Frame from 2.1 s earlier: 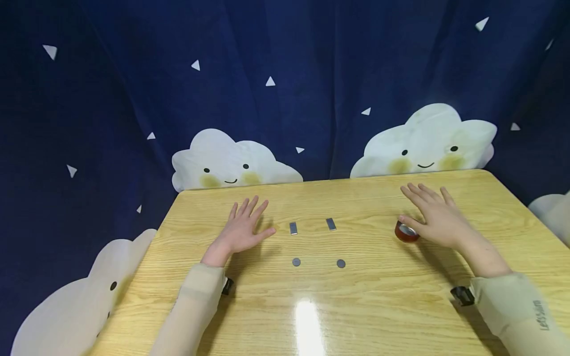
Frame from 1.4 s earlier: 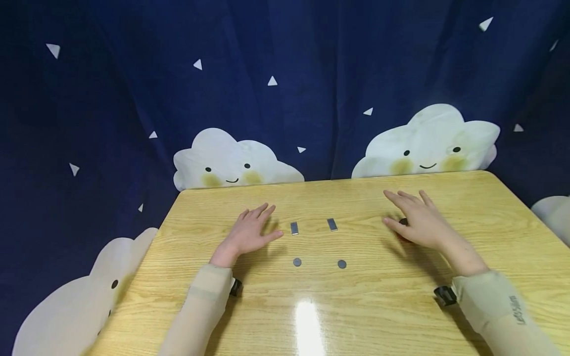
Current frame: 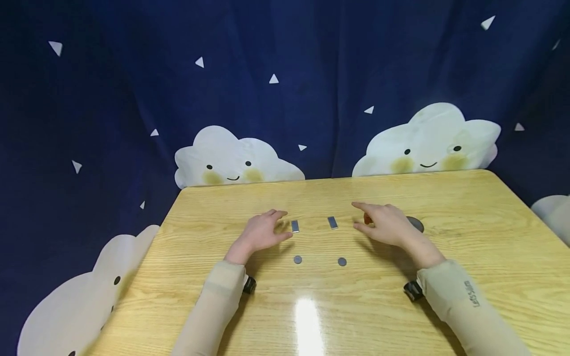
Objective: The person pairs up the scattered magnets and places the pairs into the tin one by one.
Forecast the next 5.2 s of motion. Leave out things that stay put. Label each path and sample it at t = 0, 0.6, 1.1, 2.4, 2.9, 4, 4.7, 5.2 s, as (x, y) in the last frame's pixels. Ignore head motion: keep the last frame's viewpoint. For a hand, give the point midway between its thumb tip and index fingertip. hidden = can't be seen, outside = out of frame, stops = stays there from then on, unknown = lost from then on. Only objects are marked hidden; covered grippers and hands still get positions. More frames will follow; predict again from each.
left hand: (293, 222) (296, 225) (301, 227) (300, 229) (300, 232) (303, 233) (306, 235) (307, 235)
right hand: (355, 215) (346, 218) (341, 221) (333, 226) (335, 229) stops

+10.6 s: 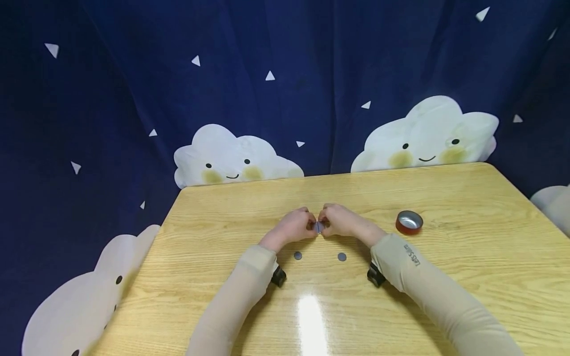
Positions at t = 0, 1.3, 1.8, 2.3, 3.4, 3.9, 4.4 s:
right hand: (324, 228) (325, 228) (332, 224) (341, 220) (374, 210) (385, 211) (397, 214)

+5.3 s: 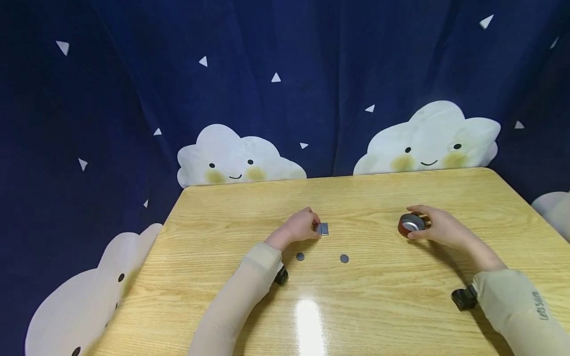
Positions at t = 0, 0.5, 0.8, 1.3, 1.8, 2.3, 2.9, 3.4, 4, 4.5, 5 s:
rectangular silver magnet: (319, 228) (319, 229) (319, 228) (317, 228) (318, 228) (321, 228) (325, 227) (333, 226) (344, 225) (357, 223) (368, 221)
rectangular silver magnet: (325, 228) (325, 229) (324, 228) (324, 228) (324, 228) (327, 228) (331, 227) (339, 226) (351, 224) (363, 222) (374, 220)
left hand: (323, 231) (322, 232) (322, 231) (321, 230) (322, 229) (325, 229) (328, 228) (335, 225) (347, 224) (359, 223) (371, 221)

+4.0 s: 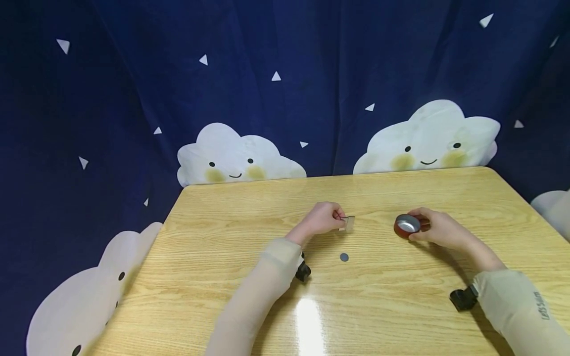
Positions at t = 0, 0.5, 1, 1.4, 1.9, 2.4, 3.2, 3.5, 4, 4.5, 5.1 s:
rectangular silver magnet: (344, 223) (357, 222) (368, 220) (375, 219) (387, 219) (392, 220) (395, 220) stops
rectangular silver magnet: (351, 222) (363, 221) (374, 219) (383, 218) (393, 219) (397, 219) stops
left hand: (347, 222) (358, 222) (371, 219) (378, 218) (387, 218) (392, 217) (397, 217) (400, 219) (403, 222) (398, 218) (389, 219)

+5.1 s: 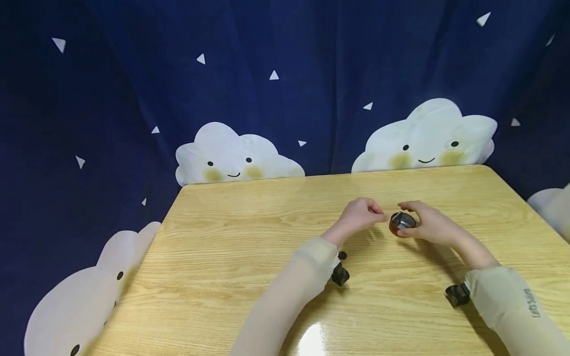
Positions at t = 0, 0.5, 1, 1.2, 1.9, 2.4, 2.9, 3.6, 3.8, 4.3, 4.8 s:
left hand: (387, 218) (364, 224) (345, 232) (339, 234) (320, 245) (312, 252) (305, 254) (307, 255) (308, 256) stops
right hand: (399, 218) (385, 219) (370, 228) (366, 232) (352, 244) (346, 250) (343, 255) stops

